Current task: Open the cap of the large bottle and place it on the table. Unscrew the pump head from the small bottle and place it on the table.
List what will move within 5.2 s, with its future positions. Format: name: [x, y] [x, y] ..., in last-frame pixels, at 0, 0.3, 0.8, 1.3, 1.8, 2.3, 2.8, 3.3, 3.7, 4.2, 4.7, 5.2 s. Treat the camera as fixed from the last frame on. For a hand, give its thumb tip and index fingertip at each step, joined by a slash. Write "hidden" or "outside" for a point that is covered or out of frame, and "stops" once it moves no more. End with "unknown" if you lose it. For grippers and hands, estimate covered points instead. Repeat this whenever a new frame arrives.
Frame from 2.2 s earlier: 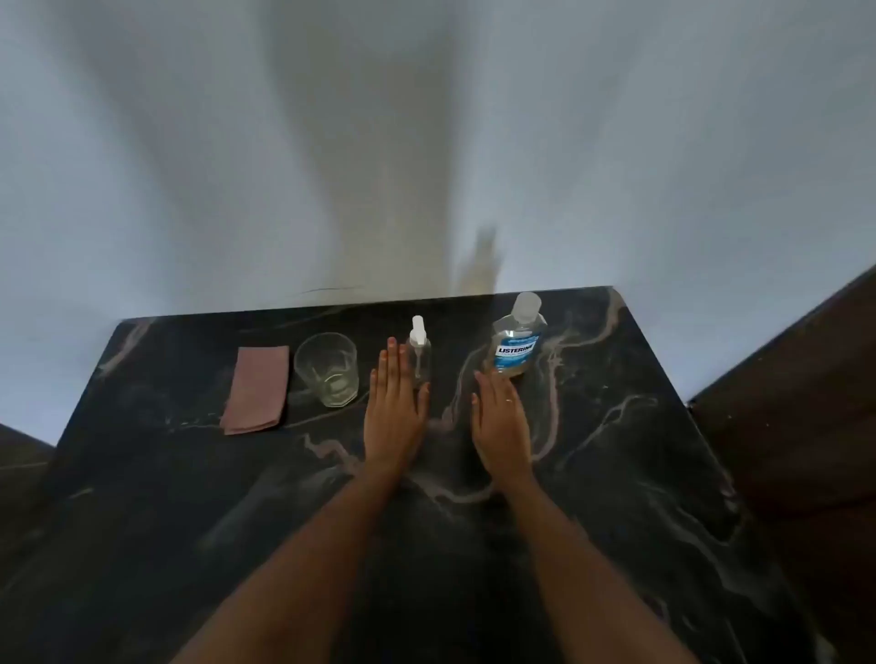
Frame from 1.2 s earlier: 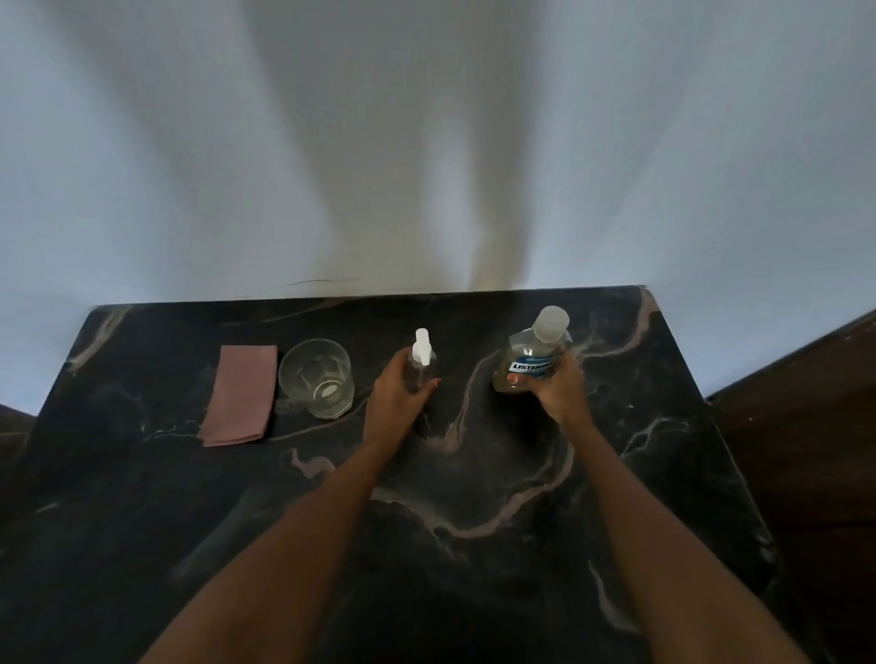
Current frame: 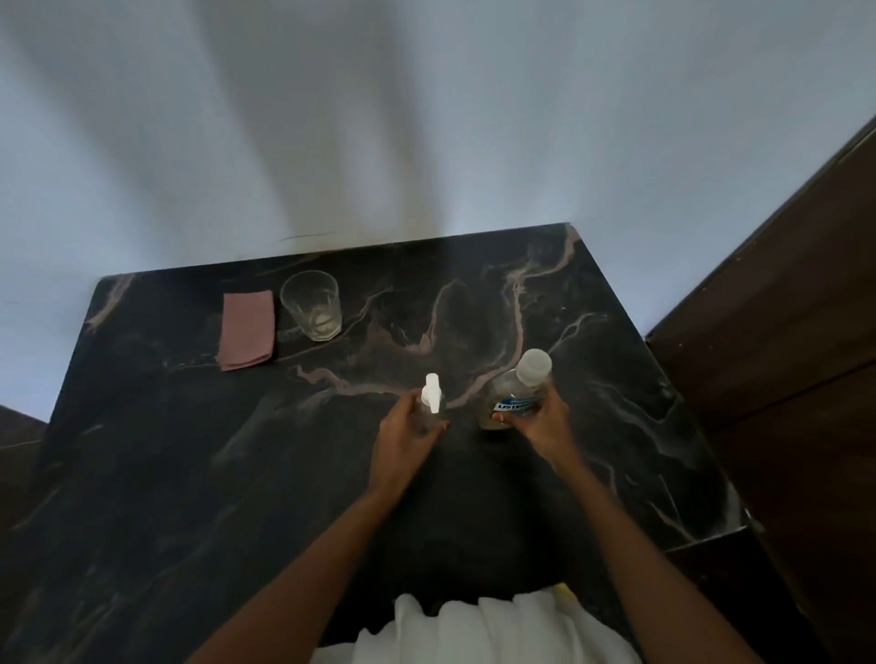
large Listerine bottle: [513, 401] [524, 427] [520, 437] [520, 440] [527, 439] [525, 442] [526, 441] [523, 443] [527, 441] [530, 437] stops
translucent white bottle cap: [534, 366] [547, 395] [543, 408] [544, 410] [546, 412] [545, 412] [547, 411] [545, 410] [556, 408] [584, 392] [603, 438] [586, 446]
small clear bottle: [428, 418] [440, 450] [439, 459] stops
white pump head with tube: [431, 393] [444, 430] [444, 440] stops
left hand: [447, 425]/[429, 392] [458, 459]/[441, 422] [458, 465]/[437, 426] [422, 481]/[401, 413] [527, 445]/[522, 391] [529, 432]/[524, 417] [529, 433]/[524, 411] [529, 431]/[523, 415] [529, 436]/[526, 410] [529, 436]/[526, 410] [529, 437]/[525, 400] [525, 439]/[527, 396]
right hand: [495, 417]/[521, 372] [507, 444]/[530, 401] [507, 455]/[530, 412] [523, 461]/[546, 387] [528, 419]/[537, 385] [529, 412]/[540, 376] [525, 409]/[535, 371] [519, 411]/[531, 373] [544, 414]/[539, 389] [577, 399]/[574, 375] [590, 445]/[598, 418] [570, 463]/[593, 427]

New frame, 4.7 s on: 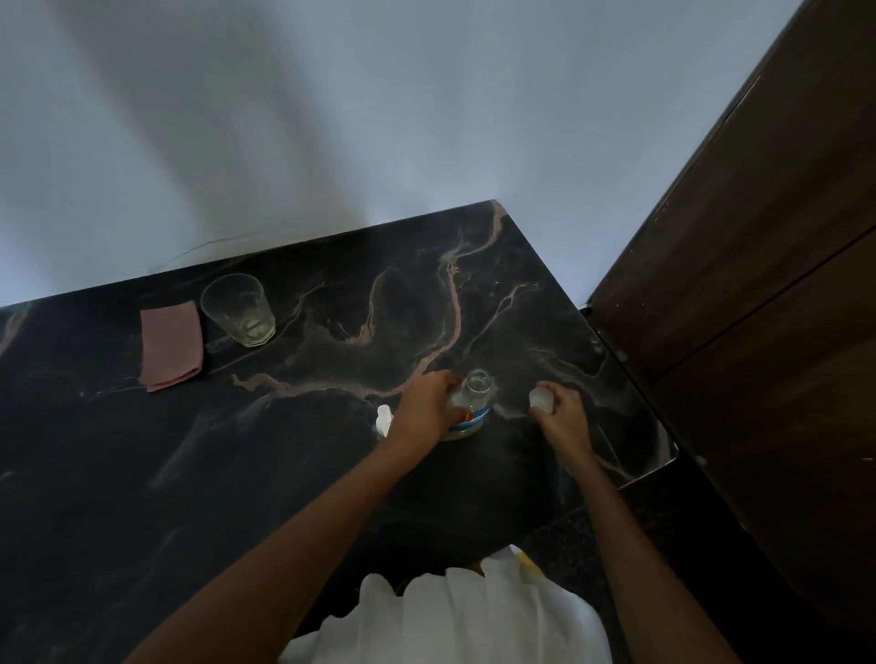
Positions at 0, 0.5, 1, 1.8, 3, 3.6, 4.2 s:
translucent white bottle cap: [542, 400] [529, 410] stops
left hand: [468, 408]/[461, 374] [464, 411]/[462, 370] [385, 390]/[389, 352] [386, 447]/[388, 409] [386, 447]/[390, 409] [389, 439]/[390, 406] [381, 439]/[389, 406]
right hand: [531, 408]/[536, 382] [516, 428]/[533, 391] [489, 437]/[493, 416] [375, 429]/[385, 412] [379, 434]/[385, 404] [372, 438]/[394, 396] [371, 435]/[390, 407]

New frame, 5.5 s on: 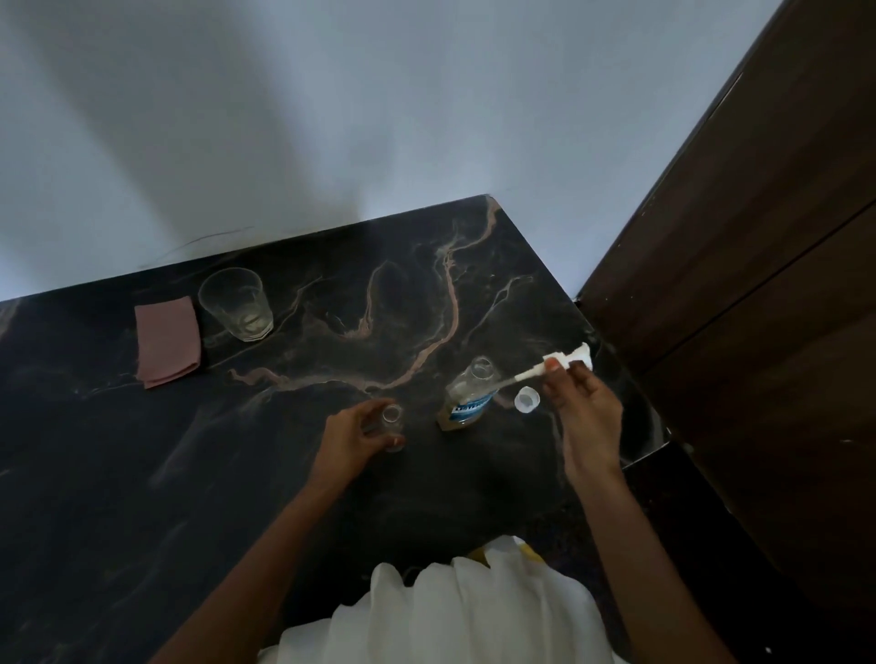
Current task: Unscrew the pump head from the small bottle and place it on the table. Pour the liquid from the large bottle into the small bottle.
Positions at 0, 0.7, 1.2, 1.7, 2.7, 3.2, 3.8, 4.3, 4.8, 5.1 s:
large Listerine bottle: [467, 396] [467, 396] [467, 396] [467, 396] [490, 352] [553, 201] [603, 120] [602, 115] [591, 110] [592, 108]
small clear bottle: [391, 426] [392, 427] [392, 427] [391, 425] [399, 364] [441, 262] [470, 247] stops
white pump head with tube: [552, 364] [559, 422] [556, 425] stops
left hand: [395, 437]/[390, 395] [397, 437]/[392, 396] [398, 438]/[393, 395] [398, 437]/[393, 394] [418, 365]/[407, 326] [476, 264]/[452, 191] [528, 240]/[506, 159] [533, 226]/[506, 141] [517, 220]/[476, 145] [509, 216]/[475, 148]
right hand: [547, 359]/[548, 353] [544, 414]/[546, 428] [545, 417]/[546, 442] [507, 405]/[520, 384] [478, 371]/[493, 330] [524, 237]/[557, 169] [565, 162]/[579, 89] [571, 154]/[586, 79] [568, 148]/[579, 77] [570, 143]/[580, 74]

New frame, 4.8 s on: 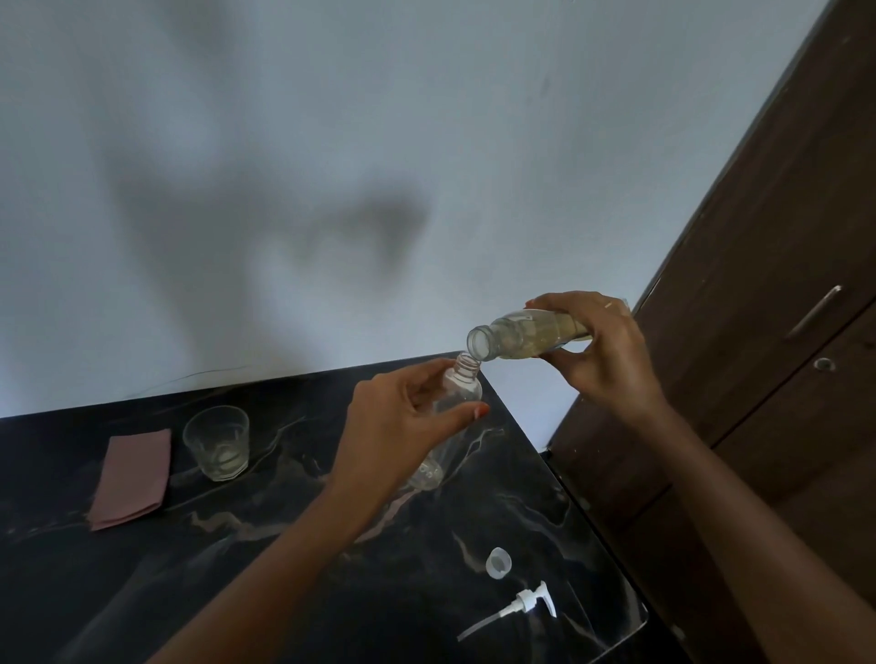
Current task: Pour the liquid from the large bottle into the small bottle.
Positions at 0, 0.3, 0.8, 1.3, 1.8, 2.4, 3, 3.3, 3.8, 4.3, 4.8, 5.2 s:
large Listerine bottle: [539, 333] [540, 331] [546, 327] [554, 323] [558, 317] [559, 312] [562, 309] [566, 306] [572, 302] [577, 296] [580, 293] [583, 289]
right hand: [526, 349]/[531, 306] [527, 346]/[531, 304] [532, 342]/[534, 302] [537, 340]/[539, 298] [541, 336]/[542, 294] [544, 328]/[544, 288] [548, 324]/[545, 282] [549, 322]/[546, 281] [555, 318]/[551, 277] [561, 314]/[557, 272] [563, 306]/[558, 269] [568, 304]/[560, 267]

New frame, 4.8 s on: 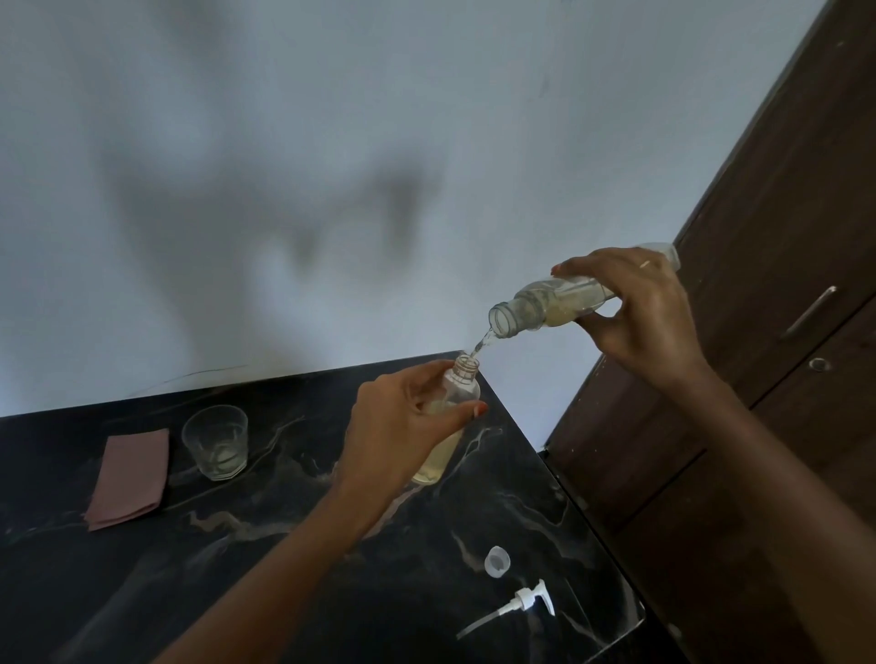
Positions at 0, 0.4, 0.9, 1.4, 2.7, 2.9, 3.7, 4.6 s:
large Listerine bottle: [580, 293] [583, 289] [586, 283] [589, 279] [588, 264] [589, 262] [583, 268] [518, 388]
small clear bottle: [448, 419] [448, 419] [449, 420] [449, 422] [455, 423] [457, 422] [459, 421] [441, 446]
left hand: [483, 400]/[456, 351] [485, 395]/[459, 348] [486, 398]/[458, 348] [485, 401]/[455, 350] [492, 402]/[468, 356] [495, 401]/[469, 355] [497, 399]/[476, 355] [475, 436]/[452, 387]
right hand: [563, 306]/[558, 270] [568, 304]/[560, 267] [574, 299]/[562, 261] [579, 293]/[563, 258] [581, 264]/[551, 253] [579, 260]/[550, 253] [570, 265]/[545, 259] [497, 409]/[517, 361]

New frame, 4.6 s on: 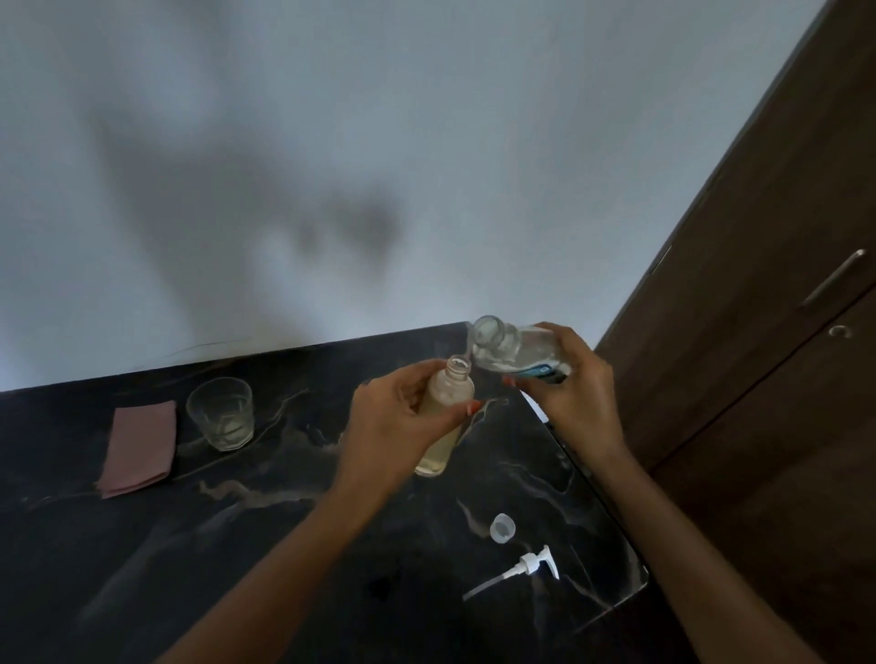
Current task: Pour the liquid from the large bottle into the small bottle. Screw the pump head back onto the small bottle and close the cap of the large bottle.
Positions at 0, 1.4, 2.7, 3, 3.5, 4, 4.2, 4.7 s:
large Listerine bottle: [523, 352] [449, 500] stops
small clear bottle: [443, 416] [365, 545] [367, 546] [369, 544] [368, 545] stops
white pump head with tube: [524, 565] [524, 565] [507, 543] [450, 490] [391, 497] [368, 521] [369, 521] [369, 528]
left hand: [479, 405]/[455, 355] [379, 560]/[374, 518] [380, 563]/[378, 520] [381, 563]/[379, 521] [384, 562]/[380, 519] [381, 560]/[379, 515] stops
right hand: [502, 378]/[523, 329] [443, 523]/[464, 469] [510, 523]/[509, 536] [446, 470]/[449, 478] [381, 502]/[388, 496] [361, 538]/[371, 519] [356, 545]/[372, 514] [355, 552]/[371, 521]

